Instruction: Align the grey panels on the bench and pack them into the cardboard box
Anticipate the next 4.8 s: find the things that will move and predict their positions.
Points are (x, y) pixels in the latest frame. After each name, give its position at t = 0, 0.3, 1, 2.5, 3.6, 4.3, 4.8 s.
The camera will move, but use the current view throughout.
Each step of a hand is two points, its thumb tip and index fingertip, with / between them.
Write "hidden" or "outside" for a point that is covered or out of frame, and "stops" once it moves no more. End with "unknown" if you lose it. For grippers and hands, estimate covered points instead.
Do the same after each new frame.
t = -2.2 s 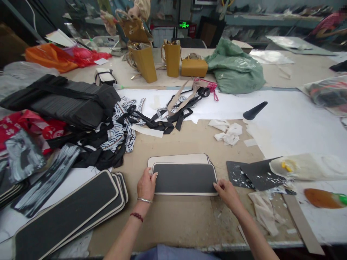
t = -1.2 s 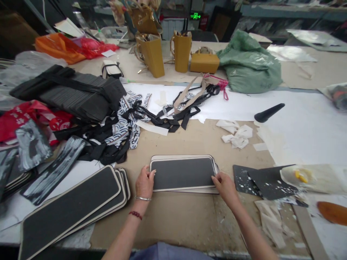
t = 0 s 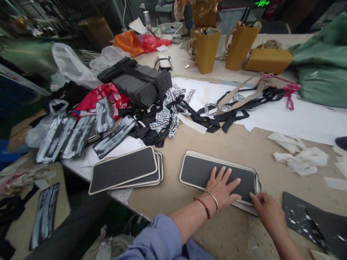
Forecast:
grey panel with beige border: (218, 177) (217, 179) (216, 177) (215, 178) (216, 178) (220, 187) (217, 188)
left hand: (240, 198)/(238, 180) (230, 193)/(226, 174) (218, 191)/(221, 172) unknown
right hand: (251, 193)/(256, 202) (251, 193)/(256, 201) (255, 191)/(256, 191) (263, 197)/(260, 198) (255, 196)/(253, 197) (257, 207)/(257, 211) (262, 216)/(263, 213)

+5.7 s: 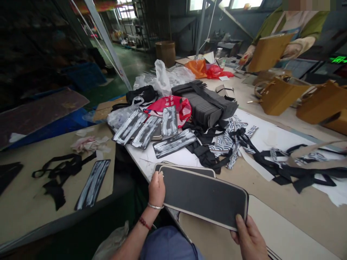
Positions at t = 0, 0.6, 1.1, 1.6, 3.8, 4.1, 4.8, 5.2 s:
grey panel with beige border: (203, 196) (185, 181) (186, 180) (184, 182) hidden (266, 213) stops
grey panel with glue-streaked back: (175, 143) (175, 143) (175, 143) (175, 143) hidden (254, 252) (276, 241) (278, 241)
left hand: (161, 174)/(162, 180) (157, 168)/(157, 174) (167, 168)/(164, 160) (178, 173)/(176, 160) unknown
right hand: (234, 216)/(234, 217) (213, 191)/(215, 201) (209, 182)/(215, 174) (192, 180)/(196, 167) outside outside outside outside

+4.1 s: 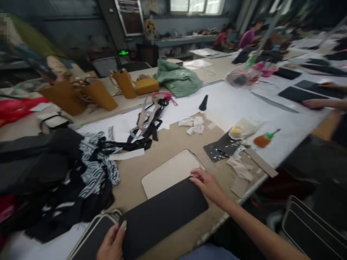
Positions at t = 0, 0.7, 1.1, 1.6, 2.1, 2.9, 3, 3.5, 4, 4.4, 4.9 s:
grey panel with glue-streaked back: (163, 214) (173, 176) (173, 174) (174, 174) (171, 175) (176, 171) (176, 172) (172, 175) (170, 177) (171, 175) (172, 174)
left hand: (127, 218)/(125, 218) (144, 185)/(141, 184) (144, 183)/(141, 182) (144, 184)/(139, 184) (144, 184)/(140, 182) (160, 182)/(155, 172) (163, 180)/(158, 170) (163, 181)/(159, 171) (164, 180)/(159, 170) (147, 184)/(140, 179) (138, 193)/(135, 188)
right hand: (190, 177)/(189, 174) (186, 153)/(186, 151) (186, 152)/(185, 150) (185, 152)/(185, 150) (184, 152)/(185, 152) (185, 153)/(185, 151) (185, 153)/(185, 152) (166, 179)/(162, 165) (180, 160)/(178, 148) (195, 156)/(193, 156) (194, 160)/(192, 158)

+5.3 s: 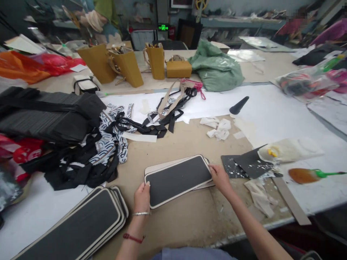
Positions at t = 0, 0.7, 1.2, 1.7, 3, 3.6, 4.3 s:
right hand: (212, 168)/(208, 167) (206, 169)/(207, 173) (204, 170)/(207, 173) (205, 170)/(208, 174) (202, 173)/(204, 176) (203, 174)/(207, 175) (204, 174)/(207, 176)

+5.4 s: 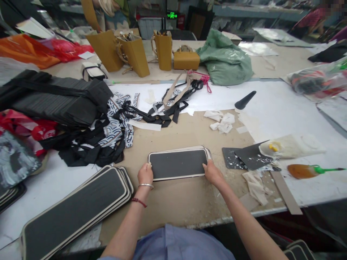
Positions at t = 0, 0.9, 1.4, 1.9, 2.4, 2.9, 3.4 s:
grey panel with glue-streaked back: (178, 164) (179, 164) (178, 161) (177, 161) (180, 158) (181, 155) (183, 154)
beige backing panel: (178, 164) (179, 164) (178, 161) (177, 161) (180, 158) (181, 155) (183, 154)
left hand: (149, 163)/(151, 170) (149, 164)/(150, 170) (149, 162)/(149, 168) (149, 164)/(148, 168) (169, 161)/(166, 151) stops
right hand: (204, 164)/(206, 165) (205, 162)/(206, 163) (202, 161)/(206, 161) (204, 161)/(209, 158) (165, 164)/(170, 149) (179, 158)/(184, 145) (190, 155)/(196, 142)

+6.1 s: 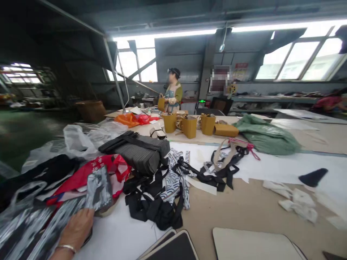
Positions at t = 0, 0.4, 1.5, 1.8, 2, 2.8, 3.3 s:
grey panel with glue-streaked back: (99, 189) (141, 202) (264, 250) outside outside (266, 256) (261, 257)
left hand: (88, 216)/(92, 218) (143, 215)/(135, 219) outside outside outside (226, 259)/outside (226, 258)/outside

